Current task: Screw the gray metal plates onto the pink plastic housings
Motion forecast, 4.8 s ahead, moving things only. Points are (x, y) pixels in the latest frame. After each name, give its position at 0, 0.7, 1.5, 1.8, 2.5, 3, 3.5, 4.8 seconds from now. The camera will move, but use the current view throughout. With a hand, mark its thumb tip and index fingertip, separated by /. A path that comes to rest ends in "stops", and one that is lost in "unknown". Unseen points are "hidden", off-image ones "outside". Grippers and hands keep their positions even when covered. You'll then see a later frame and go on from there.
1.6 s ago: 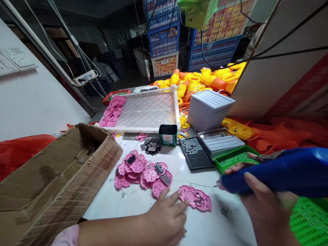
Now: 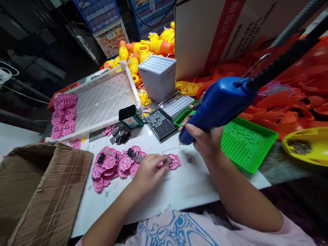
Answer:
blue electric screwdriver: (218, 106) (222, 104) (220, 101) (217, 104) (218, 103) (182, 79) (172, 84) (193, 123)
pink plastic housing: (169, 162) (173, 158) (173, 157) (173, 157) (172, 157) (167, 158) stops
gray metal plate: (166, 162) (173, 160) stops
left hand: (166, 166)/(170, 160) (173, 164)/(174, 158) (174, 164)/(177, 159) (174, 164)/(176, 160) (174, 163)/(176, 161) (173, 164)/(175, 162) (172, 165)/(175, 163) (173, 164)/(176, 165)
right hand: (183, 123)/(186, 125) (182, 122)/(186, 126) (183, 122)/(185, 125) (184, 122)/(183, 127) (184, 124)/(186, 124) (166, 93)/(168, 100) (160, 95)/(163, 96) (182, 138)/(180, 130)

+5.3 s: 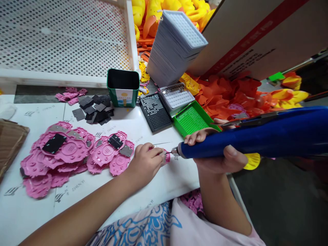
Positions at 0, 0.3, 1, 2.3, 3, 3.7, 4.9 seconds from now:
blue electric screwdriver: (259, 137) (259, 136) (249, 149) (217, 66) (258, 89) (247, 140) (248, 147)
pink plastic housing: (165, 156) (164, 156) (165, 157) (160, 166) (161, 171) stops
left hand: (164, 160)/(166, 160) (165, 160)/(166, 159) (166, 160)/(165, 161) (161, 165)/(161, 156) (162, 167)/(161, 159) stops
right hand: (229, 147)/(215, 134) (231, 147)/(217, 134) (215, 160)/(209, 133) (189, 78)/(187, 79) (227, 98)/(217, 90) (225, 152)/(210, 140) (226, 158)/(214, 141)

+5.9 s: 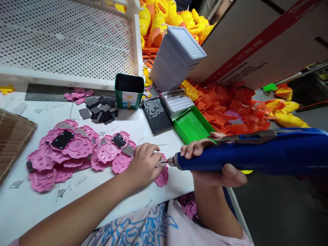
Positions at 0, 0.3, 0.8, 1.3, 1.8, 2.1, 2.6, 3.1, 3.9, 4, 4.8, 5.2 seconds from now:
blue electric screwdriver: (256, 154) (254, 153) (253, 150) (248, 157) (241, 160) (251, 138) (211, 75) (210, 74) (257, 91) (246, 84) (206, 72) (206, 70)
right hand: (232, 167)/(216, 156) (230, 162)/(216, 138) (226, 158)/(215, 136) (219, 166)/(206, 143) (213, 171)/(206, 142) (222, 150)/(211, 128) (184, 87)/(183, 79) (182, 87)/(179, 88) (217, 100)/(214, 87) (207, 96)/(203, 89) (181, 81)/(176, 87) (182, 77)/(179, 83)

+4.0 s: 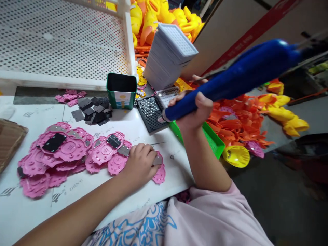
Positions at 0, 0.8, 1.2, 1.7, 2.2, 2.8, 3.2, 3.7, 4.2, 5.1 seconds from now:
blue electric screwdriver: (233, 81) (196, 70) (196, 68) (270, 126) (264, 140) (261, 141) (254, 148) (264, 138) (211, 71) (215, 68)
left hand: (157, 164)/(156, 158) (156, 164)/(155, 156) (156, 163)/(155, 157) (158, 162)/(156, 157) (159, 162)/(156, 157) (159, 162)/(156, 156) (159, 163)/(155, 157) (158, 164)/(157, 156) (161, 172)/(163, 154) (160, 172)/(160, 153)
right hand: (198, 93)/(194, 87) (171, 79)/(168, 85) (172, 75)/(171, 82) (226, 138)/(212, 123) (225, 154)/(211, 135) (229, 155)/(214, 132) (220, 164)/(210, 139) (222, 156)/(210, 129) (184, 80)/(181, 81) (189, 78)/(185, 77)

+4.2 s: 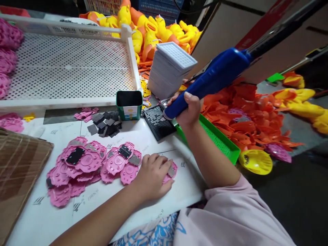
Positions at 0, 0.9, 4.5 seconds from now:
blue electric screwdriver: (209, 82) (212, 80) (232, 137)
pink plastic housing: (169, 171) (169, 171) (89, 214)
gray metal plate: (171, 171) (172, 169) (96, 205)
left hand: (172, 180)/(172, 162) (171, 180)/(169, 161) (90, 209)/(98, 197)
right hand: (185, 92)/(183, 92) (189, 91)/(186, 89) (214, 147)/(210, 129)

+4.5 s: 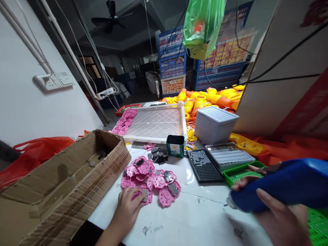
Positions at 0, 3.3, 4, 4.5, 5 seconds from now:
blue electric screwdriver: (282, 186) hidden (272, 187) (286, 183) (282, 183)
pink plastic housing: hidden (186, 166) (204, 204) (205, 202) (205, 202)
left hand: (140, 201)/(145, 196) (188, 188)/(187, 175) (200, 230)/(204, 219) (158, 155)/(156, 153) (160, 153)/(157, 151)

